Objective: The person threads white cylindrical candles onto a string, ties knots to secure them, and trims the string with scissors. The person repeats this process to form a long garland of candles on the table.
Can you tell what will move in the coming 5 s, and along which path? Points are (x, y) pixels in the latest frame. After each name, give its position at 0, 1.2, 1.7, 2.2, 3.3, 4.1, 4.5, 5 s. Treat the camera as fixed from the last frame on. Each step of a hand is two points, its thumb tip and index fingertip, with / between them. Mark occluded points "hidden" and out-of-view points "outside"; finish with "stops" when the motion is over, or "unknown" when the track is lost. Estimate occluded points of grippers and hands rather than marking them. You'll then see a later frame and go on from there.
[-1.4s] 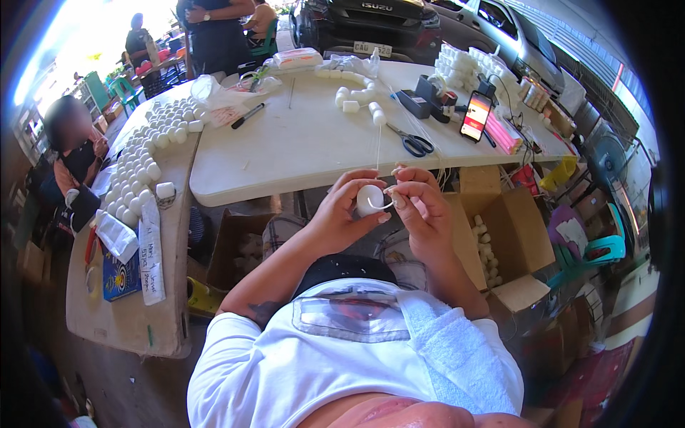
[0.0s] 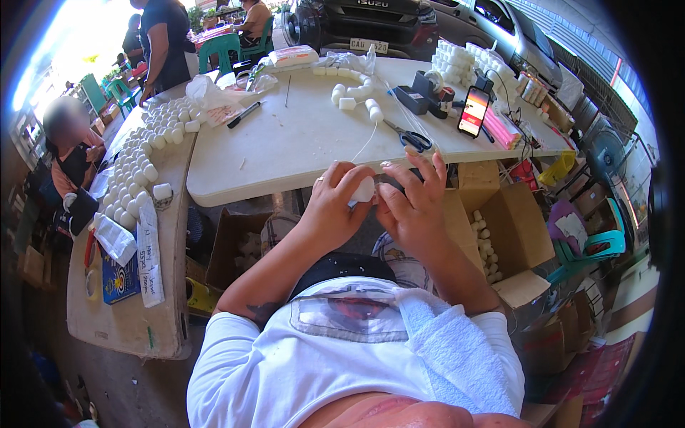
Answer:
blue-handled scissors: (409, 137) (409, 137) (409, 137) (409, 137) (404, 136) (449, 164) (442, 197) (412, 200)
white cylindrical candle: (363, 189) (363, 190) (362, 193) (356, 193) (337, 180) (343, 190) (351, 187) (299, 161)
white wick string: (365, 144) (360, 147) (362, 147) (363, 146) (367, 144) (365, 151) (367, 150) (363, 174)
left hand: (367, 201)/(372, 172) (364, 204)/(368, 170) (373, 208)/(370, 174) (373, 205)/(367, 173) (350, 196)/(341, 167) (358, 196)/(349, 182) (359, 191)/(352, 181) (312, 150)/(316, 139)
right hand: (382, 198)/(384, 188) (382, 203)/(379, 191) (384, 198)/(381, 185) (385, 203)/(365, 186) (416, 144)/(418, 130) (429, 179)/(450, 146) (365, 207)/(383, 167) (390, 218)/(382, 180)

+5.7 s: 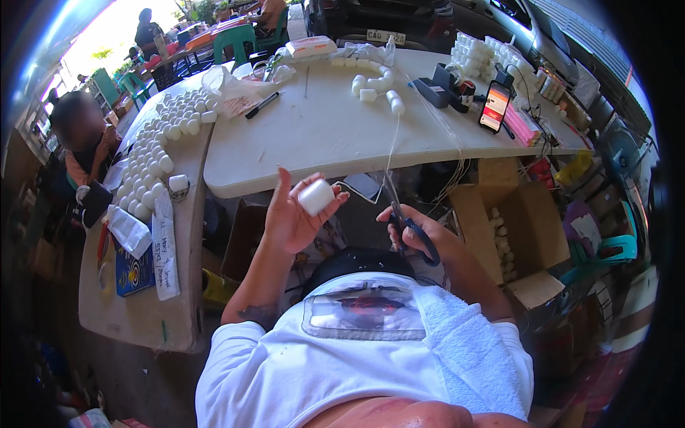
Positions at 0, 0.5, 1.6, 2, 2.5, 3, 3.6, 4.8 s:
blue-handled scissors: (404, 219) (382, 233) (391, 221) (407, 232) (432, 212) (475, 175) (445, 137) (445, 137)
white cylindrical candle: (316, 197) (323, 216) (346, 205) (366, 211) (405, 221) hidden hidden hidden
white cylindrical candle: (397, 107) (397, 107) (397, 107) (397, 107) (397, 107) (397, 107) (397, 107) (379, 107)
white wick string: (392, 150) (374, 151) (372, 146) (376, 150) (361, 152) (378, 168) (365, 169) (361, 186)
left hand: (291, 173)/(321, 175) (309, 181)/(350, 171) (335, 170)/(369, 168) (361, 177)/(388, 178) (389, 196)/(391, 189) (346, 229)/(352, 225) (332, 238)/(338, 233) (326, 254)/(338, 256)
right hand: (400, 236)/(382, 216) (382, 254)/(366, 242) (383, 245)/(382, 237) (394, 253)/(394, 239) (404, 235)/(416, 207) (460, 183)/(480, 166) (415, 140)/(409, 125) (387, 131)/(374, 117)

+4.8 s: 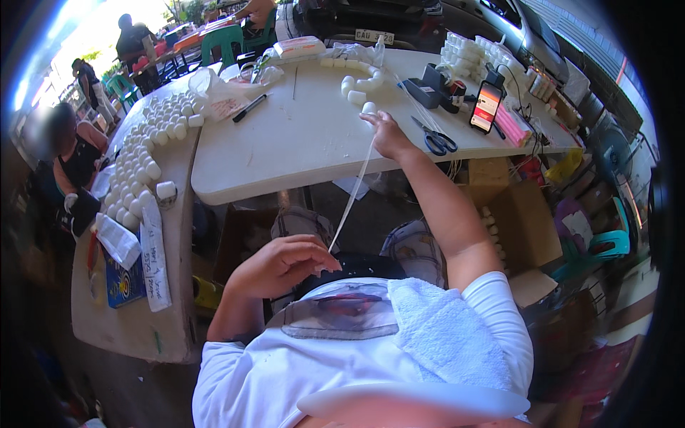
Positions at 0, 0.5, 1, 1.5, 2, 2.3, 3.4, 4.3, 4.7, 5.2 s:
white cylindrical candle: (369, 109) (378, 139) (404, 214) (363, 178) (353, 143) (362, 178) (376, 205) (337, 195) (336, 231) (341, 218)
white wick string: (353, 193) (354, 213) (379, 248) (321, 225) (322, 223) (323, 232) (376, 238) (375, 215) (374, 216) (377, 209)
left hand: (318, 263)/(331, 266) (297, 260)/(309, 256) (330, 263)/(339, 243) (268, 278)/(268, 270) (253, 246)/(257, 224) (266, 238)/(269, 203) (366, 247)/(357, 178) (348, 205)/(341, 172) (347, 217)/(352, 204) (333, 187)/(346, 196)
right hand: (378, 133)/(364, 119) (379, 155)/(374, 139) (402, 234)/(409, 202) (363, 190)/(360, 164) (356, 158)/(353, 128) (367, 197)/(363, 168) (371, 218)/(373, 190) (390, 213)/(383, 203) (391, 216)/(387, 204) (401, 213)/(407, 210)

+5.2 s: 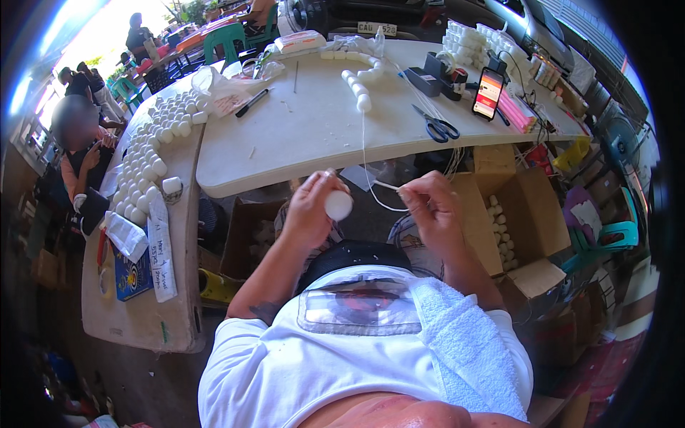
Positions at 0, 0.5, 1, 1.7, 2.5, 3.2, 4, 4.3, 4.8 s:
white cylindrical candle: (338, 204) (340, 211) (341, 213) (347, 194) (361, 198) (372, 217) (374, 214) (372, 214) (371, 206)
white wick string: (374, 195) (372, 187) (371, 187) (366, 163) (366, 146) (365, 152) (366, 147) stops
left hand: (330, 175)/(344, 183) (325, 206)/(349, 189) (328, 213)/(352, 192) (350, 205)/(340, 166) (377, 215)/(372, 176) (388, 233)/(385, 196) (388, 223)/(382, 174) (384, 225)/(371, 171) (377, 220)/(376, 174)
right hand: (398, 198)/(404, 194) (385, 227)/(387, 218) (383, 227)/(384, 221) (380, 209)/(383, 203) (387, 205)/(387, 188) (383, 221)/(375, 205) (384, 205)/(378, 199) (381, 205)/(375, 196) (389, 207)/(389, 198)

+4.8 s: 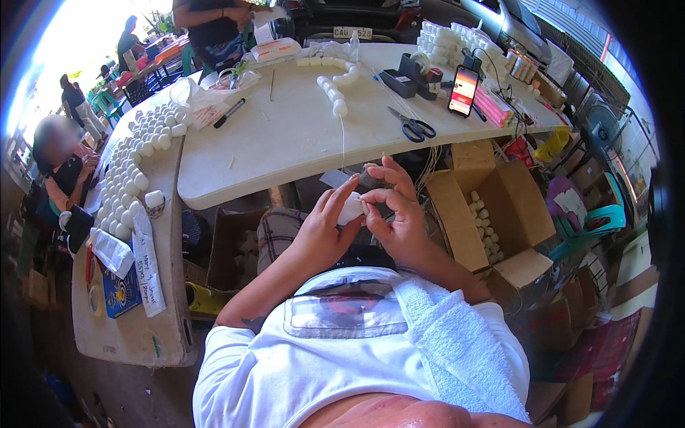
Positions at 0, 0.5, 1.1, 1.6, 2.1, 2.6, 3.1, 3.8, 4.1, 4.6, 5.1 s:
blue-handled scissors: (412, 126) (412, 126) (412, 126) (412, 126) (412, 126) (403, 130) (429, 133) (380, 192) (384, 184) (326, 224) (320, 213)
white cylindrical candle: (350, 209) (350, 207) (352, 207) (346, 207) (338, 197) (325, 197) (334, 191) (338, 195) (334, 192) (269, 159) (272, 165)
white wick string: (344, 148) (341, 152) (341, 151) (342, 148) (343, 147) (343, 146) (341, 147) (342, 146) (342, 145) (339, 159) (335, 160)
left hand: (357, 223)/(353, 176) (356, 221)/(354, 187) (351, 222)/(357, 187) (358, 222)/(352, 183) (352, 212)/(335, 179) (349, 205)/(341, 190) (350, 193)/(338, 184) (347, 193)/(337, 186) (349, 194)/(338, 187) (248, 157)/(268, 122) (248, 166)/(265, 125)
right hand: (367, 209)/(367, 200) (374, 212)/(373, 206) (374, 222)/(368, 204) (369, 215)/(362, 199) (381, 167)/(379, 151) (411, 148)/(412, 130) (402, 149)/(418, 120) (349, 219)/(354, 171) (360, 209)/(366, 164) (345, 221)/(311, 238) (320, 205)/(308, 230)

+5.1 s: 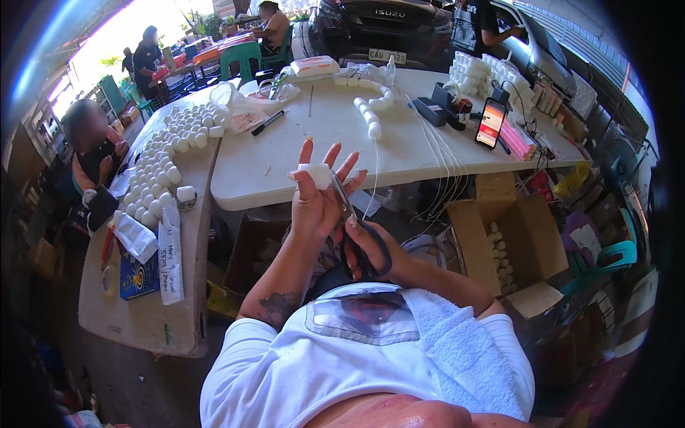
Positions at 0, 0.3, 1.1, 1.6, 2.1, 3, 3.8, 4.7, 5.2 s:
blue-handled scissors: (355, 225) (356, 225) (400, 196) (407, 144) (410, 136) stops
white cylindrical candle: (314, 177) (310, 180) (304, 204) (334, 203) (497, 212) hidden hidden hidden hidden
white cylindrical candle: (375, 133) (375, 133) (375, 133) (375, 133) (375, 133) (375, 133) (334, 155) (345, 176) (327, 166)
white wick string: (376, 178) (375, 178) (377, 195) (377, 195) (377, 195) (413, 198) (453, 205) (365, 179) (361, 177)
left hand: (292, 174)/(310, 139) (281, 185)/(305, 141) (286, 196)/(311, 183) (339, 208)/(335, 192) (251, 355)/(350, 336) (356, 158)/(359, 136) (332, 163)/(333, 147) (317, 187)/(315, 152) (300, 166)/(305, 140)
right hand: (354, 218)/(338, 242) (368, 217)/(333, 242) (382, 192)/(382, 185) (398, 158)/(409, 143) (470, 198)/(461, 195) (411, 253)/(401, 245) (466, 252)/(463, 247) (376, 178)/(373, 167) (397, 183)/(392, 169)

